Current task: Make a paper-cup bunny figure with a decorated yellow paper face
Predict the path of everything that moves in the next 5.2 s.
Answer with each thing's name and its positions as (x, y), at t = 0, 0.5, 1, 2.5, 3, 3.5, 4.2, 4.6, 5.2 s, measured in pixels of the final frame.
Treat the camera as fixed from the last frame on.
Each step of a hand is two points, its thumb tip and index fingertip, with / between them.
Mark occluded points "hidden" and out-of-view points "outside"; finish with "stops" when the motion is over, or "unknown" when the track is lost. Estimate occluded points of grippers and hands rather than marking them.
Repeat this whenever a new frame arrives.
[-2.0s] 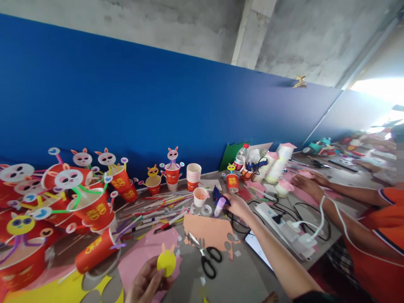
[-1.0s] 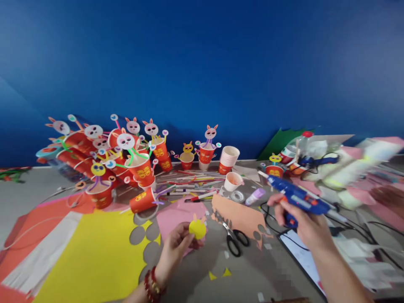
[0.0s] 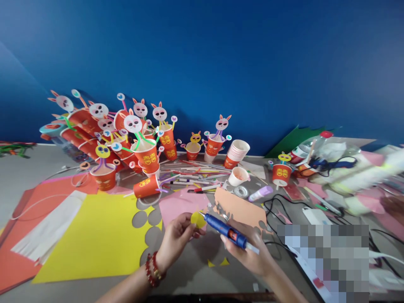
right hand: (224, 235)/(229, 242) (225, 235)/(230, 242) (225, 237)/(229, 242) (226, 239)/(229, 243) stops

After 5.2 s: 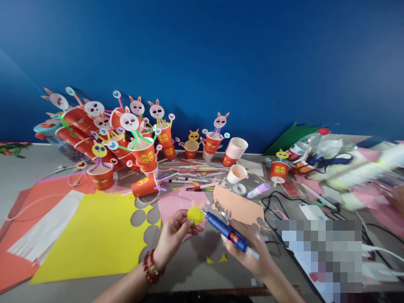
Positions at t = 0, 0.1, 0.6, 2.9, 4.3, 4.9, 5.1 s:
yellow paper bunny face: (196, 215) (196, 215) (195, 216) (195, 216) (195, 224) (201, 219) (201, 219)
blue hot glue gun: (226, 231) (225, 232) (224, 234) (255, 179) (258, 183) stops
left hand: (195, 218)/(195, 218) (195, 218)/(195, 218) (195, 218)/(196, 218) (196, 221)/(193, 214) (198, 223)/(202, 225) (196, 220)/(192, 222) (195, 218)/(191, 220)
right hand: (227, 236)/(231, 241) (227, 237)/(231, 241) (225, 239)/(228, 241) (271, 188)/(266, 179) (204, 224)/(206, 227) (207, 217)/(212, 222) (208, 216)/(211, 221)

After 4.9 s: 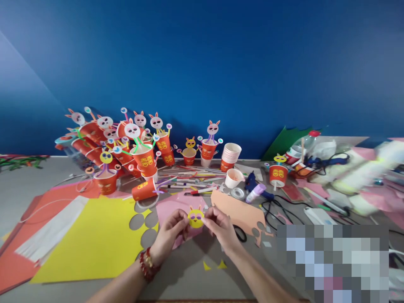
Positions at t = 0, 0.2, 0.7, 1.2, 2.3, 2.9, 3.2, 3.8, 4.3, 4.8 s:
yellow paper bunny face: (196, 219) (195, 218) (194, 217) (195, 215) (195, 215) (216, 194) (216, 196) (210, 202) (212, 201) (195, 219)
red paper cup with purple straw arms: (145, 189) (145, 189) (145, 189) (145, 189) (145, 189) (145, 189) (145, 189) (145, 189) (172, 209) (173, 215)
left hand: (190, 217)/(187, 222) (189, 216)/(186, 221) (189, 216)/(186, 220) (189, 215)/(187, 219) (189, 215)/(186, 220) (177, 208)/(177, 218) (165, 201)/(165, 199) (149, 195)/(152, 178) (167, 206)/(169, 191) (169, 211)/(172, 200)
right hand: (202, 217)/(207, 223) (202, 216)/(206, 222) (201, 217)/(205, 223) (201, 215)/(207, 223) (201, 215)/(206, 223) (222, 198)/(225, 206) (221, 199)/(223, 207) (216, 204)/(218, 213) (217, 202)/(218, 210) (205, 219)/(205, 222)

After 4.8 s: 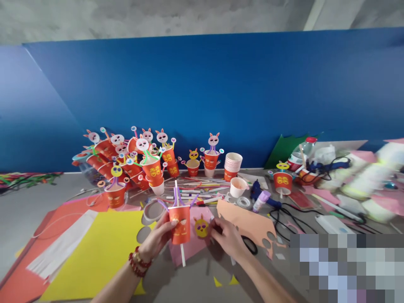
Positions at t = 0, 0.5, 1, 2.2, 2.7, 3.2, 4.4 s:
red paper cup with purple straw arms: (180, 224) (176, 222) (175, 222) (185, 240) (187, 242) (180, 240) (180, 241)
left hand: (175, 220)/(178, 209) (172, 219)/(176, 208) (170, 218)/(176, 206) (178, 232)/(186, 216) (181, 234)/(185, 214) (172, 220)/(185, 220) (177, 221)/(181, 210)
right hand: (212, 229)/(212, 232) (210, 232)/(210, 237) (205, 237)/(204, 240) (227, 203)/(224, 206) (228, 213)/(229, 219) (233, 227)/(231, 230) (258, 199)/(270, 201)

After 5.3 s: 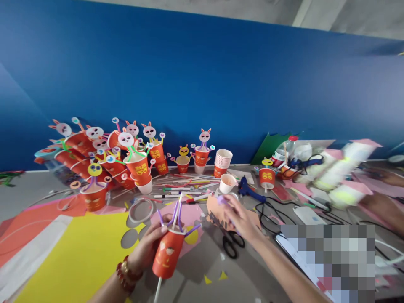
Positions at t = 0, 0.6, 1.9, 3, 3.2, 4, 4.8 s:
red paper cup with purple straw arms: (169, 252) (171, 260) (178, 260) (175, 267) stops
purple glue stick: (226, 205) (218, 210) (213, 219) (200, 221) (202, 217) (200, 222) (199, 218)
left hand: (168, 225)/(175, 217) (172, 236)/(177, 226) (179, 242)/(176, 236) (178, 252)/(172, 243) (179, 250)/(170, 244) stops
right hand: (224, 204)/(221, 199) (220, 216)/(213, 198) (209, 222)/(210, 213) (201, 221)/(203, 218) stops

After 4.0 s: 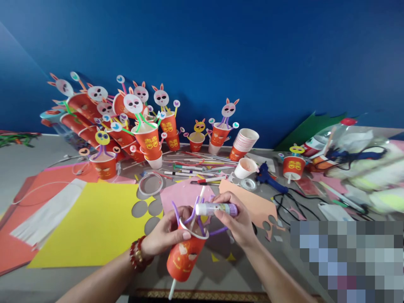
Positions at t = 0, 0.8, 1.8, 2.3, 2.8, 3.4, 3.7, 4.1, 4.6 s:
red paper cup with purple straw arms: (185, 252) (185, 253) (167, 231) (168, 211) (172, 221) (178, 238) (185, 241) (180, 237) (173, 234)
purple glue stick: (217, 210) (215, 204) (235, 184) (229, 190) (226, 185) (223, 180) (219, 180) (220, 181) (224, 210)
purple glue stick cap: (216, 201) (216, 201) (216, 201) (216, 201) (216, 201) (210, 202) (209, 210) (205, 205) (200, 201)
left hand: (191, 233)/(184, 228) (189, 234)/(183, 226) (158, 203)/(168, 199) (165, 189)/(176, 194) unknown
right hand: (216, 207)/(215, 205) (215, 206)/(216, 203) (243, 184)/(234, 184) (235, 191)/(229, 185) (227, 192)/(217, 186) (213, 206)/(213, 181) (209, 214)/(211, 180) (215, 211)/(214, 185) (232, 221)/(225, 221)

